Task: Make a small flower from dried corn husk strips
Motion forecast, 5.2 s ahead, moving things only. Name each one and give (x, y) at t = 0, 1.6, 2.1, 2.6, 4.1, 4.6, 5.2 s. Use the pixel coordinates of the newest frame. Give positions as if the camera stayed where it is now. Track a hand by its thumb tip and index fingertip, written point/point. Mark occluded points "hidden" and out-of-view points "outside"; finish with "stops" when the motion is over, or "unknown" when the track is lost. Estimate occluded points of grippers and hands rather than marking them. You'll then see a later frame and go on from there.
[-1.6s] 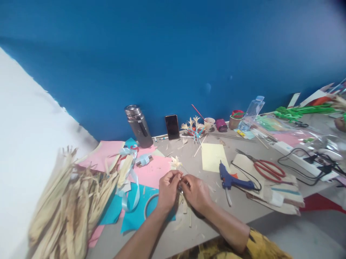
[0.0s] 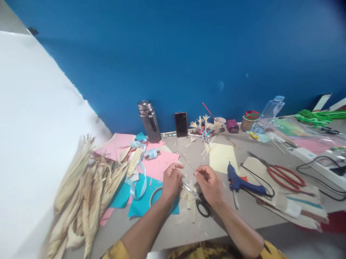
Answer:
corn husk flower on a thin stem: (206, 147) (189, 147) (184, 153) (184, 153) (201, 152) stops
left hand: (180, 173)/(182, 169) (186, 171)/(188, 172) (189, 171)/(190, 177) (189, 173)/(189, 178) (187, 179)/(191, 185) (190, 173)/(190, 185) (192, 172)/(194, 178)
right hand: (196, 173)/(197, 175) (193, 176)/(191, 177) (191, 176)/(188, 178) (191, 177)/(188, 179) (204, 169)/(204, 169) (195, 176)/(190, 176) (203, 172)/(202, 180)

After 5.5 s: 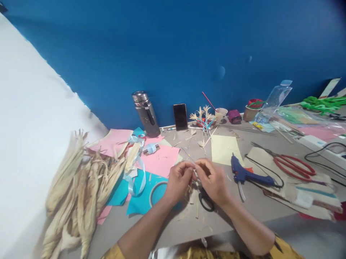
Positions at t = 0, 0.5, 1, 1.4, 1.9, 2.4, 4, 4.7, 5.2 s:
left hand: (194, 168)/(196, 170) (185, 163)/(189, 180) (144, 153)/(145, 152) (130, 156)/(130, 158) (148, 142)/(149, 142) (171, 124)/(169, 119) unknown
right hand: (198, 166)/(197, 170) (196, 169)/(193, 176) (187, 183)/(191, 196) (185, 185)/(190, 197) (200, 193)/(192, 196) (184, 128)/(183, 123) (184, 123)/(182, 118) (184, 124)/(181, 122) (195, 141)/(193, 142)

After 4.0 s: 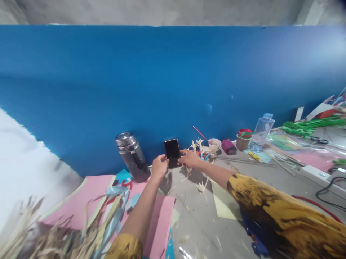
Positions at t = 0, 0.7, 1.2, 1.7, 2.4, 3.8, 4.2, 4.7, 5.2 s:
right hand: (179, 161)/(176, 153) (180, 161)/(176, 158) (195, 187)/(193, 187) (195, 172)/(192, 172) (190, 173)/(179, 173) (205, 176)/(207, 176) (188, 175)/(182, 174) (182, 168)/(175, 166) (184, 172)/(178, 170)

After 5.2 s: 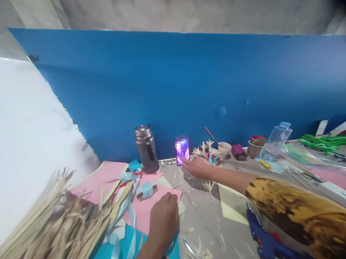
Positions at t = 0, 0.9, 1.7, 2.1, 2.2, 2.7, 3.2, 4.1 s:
right hand: (192, 169)/(186, 167) (196, 167)/(192, 165) (199, 168)/(194, 167) (198, 168)/(193, 167) (198, 168)/(193, 167) (196, 165)/(191, 163) (198, 168)/(194, 168) (197, 167)/(193, 166)

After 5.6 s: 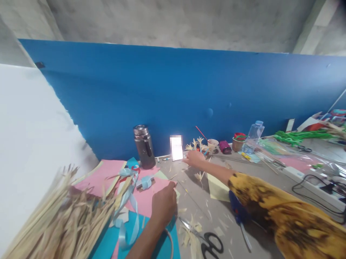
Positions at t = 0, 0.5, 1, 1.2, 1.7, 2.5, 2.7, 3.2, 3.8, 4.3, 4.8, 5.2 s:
left hand: (170, 190)/(174, 188) (172, 193)/(175, 190) (172, 192)/(174, 190) (171, 191)/(174, 188) (168, 191)/(172, 194) stops
right hand: (185, 161)/(188, 161) (179, 157)/(181, 152) unknown

